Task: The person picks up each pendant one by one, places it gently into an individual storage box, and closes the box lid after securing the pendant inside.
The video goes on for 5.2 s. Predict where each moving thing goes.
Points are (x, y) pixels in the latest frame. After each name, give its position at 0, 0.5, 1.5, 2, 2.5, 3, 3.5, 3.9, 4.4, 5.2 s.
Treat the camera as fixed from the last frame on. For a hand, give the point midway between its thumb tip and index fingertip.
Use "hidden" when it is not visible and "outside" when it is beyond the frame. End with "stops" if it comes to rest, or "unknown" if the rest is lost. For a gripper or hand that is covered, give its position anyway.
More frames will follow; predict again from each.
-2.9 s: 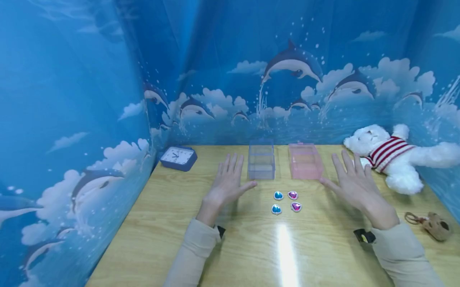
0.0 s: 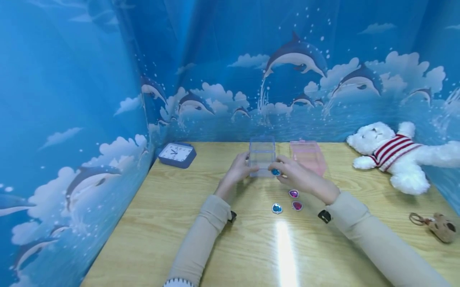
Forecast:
blue gem pendant: (276, 172) (272, 160) (258, 157) (256, 161) stops
right hand: (273, 176) (268, 163) (254, 159) (253, 165) (255, 162) (265, 152) (271, 175) (271, 196) (274, 212) (274, 213)

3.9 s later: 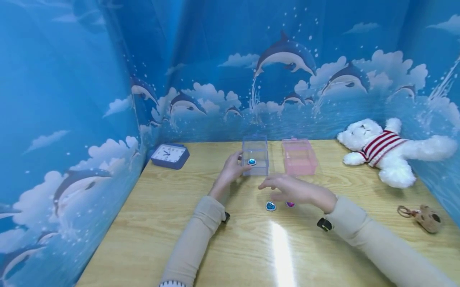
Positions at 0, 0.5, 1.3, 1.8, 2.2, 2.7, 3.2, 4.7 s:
blue gem pendant: (271, 206) (270, 207) (271, 207) (272, 204) (272, 191) (267, 170) (262, 159) (253, 160)
right hand: (264, 194) (268, 210) (268, 211) (268, 208) (267, 195) (263, 173) (258, 162) (250, 163)

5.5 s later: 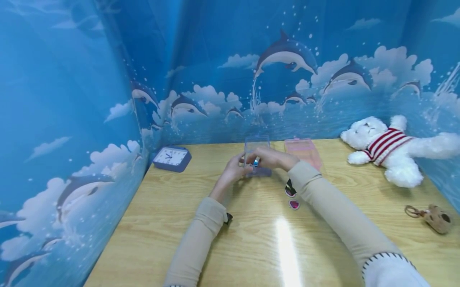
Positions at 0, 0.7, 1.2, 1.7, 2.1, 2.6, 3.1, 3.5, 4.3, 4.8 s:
blue gem pendant: (257, 162) (253, 171) stops
pink gem pendant: (290, 193) (290, 193) (290, 193) (290, 193) (290, 193) (291, 193) (291, 190) (291, 178) (298, 158) (304, 158)
left hand: (248, 159) (248, 160) (250, 154) (290, 177) (297, 190) (295, 196) (294, 193) (294, 179) (300, 157) (306, 162)
right hand: (251, 167) (269, 139) (307, 141) (315, 150) (312, 154) (312, 154) (312, 154) (311, 156) (310, 157) unknown

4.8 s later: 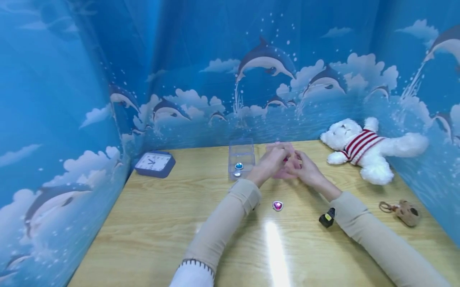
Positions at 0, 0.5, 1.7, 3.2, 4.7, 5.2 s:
pink gem pendant: (277, 206) (277, 206) (277, 206) (277, 204) (277, 163) (281, 160)
left hand: (288, 164) (288, 167) (288, 154) (281, 206) (280, 166) (281, 165)

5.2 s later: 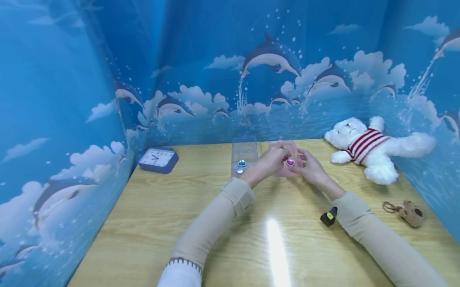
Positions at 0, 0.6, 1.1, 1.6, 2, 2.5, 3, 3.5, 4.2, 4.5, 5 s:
left hand: (284, 163) (289, 161) (284, 163) (290, 160) (281, 141) (270, 137) (271, 138) (275, 136) (279, 141) (281, 144) (281, 154)
right hand: (294, 157) (294, 157) (294, 157) (294, 158) (297, 149) (300, 135) (298, 136) (301, 131) (297, 138) (295, 143) (293, 153)

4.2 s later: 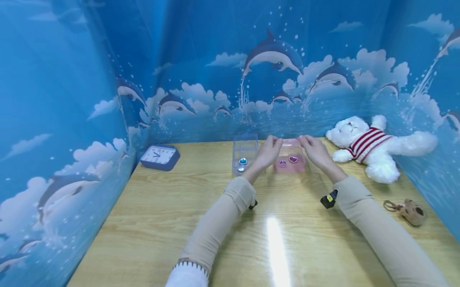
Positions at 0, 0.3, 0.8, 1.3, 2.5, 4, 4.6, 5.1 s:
left hand: (280, 139) (283, 142) (282, 153) (282, 156) (238, 134) (233, 138) (234, 142) (236, 149)
right hand: (299, 136) (296, 142) (294, 151) (294, 154) (260, 133) (255, 134) (251, 143) (250, 149)

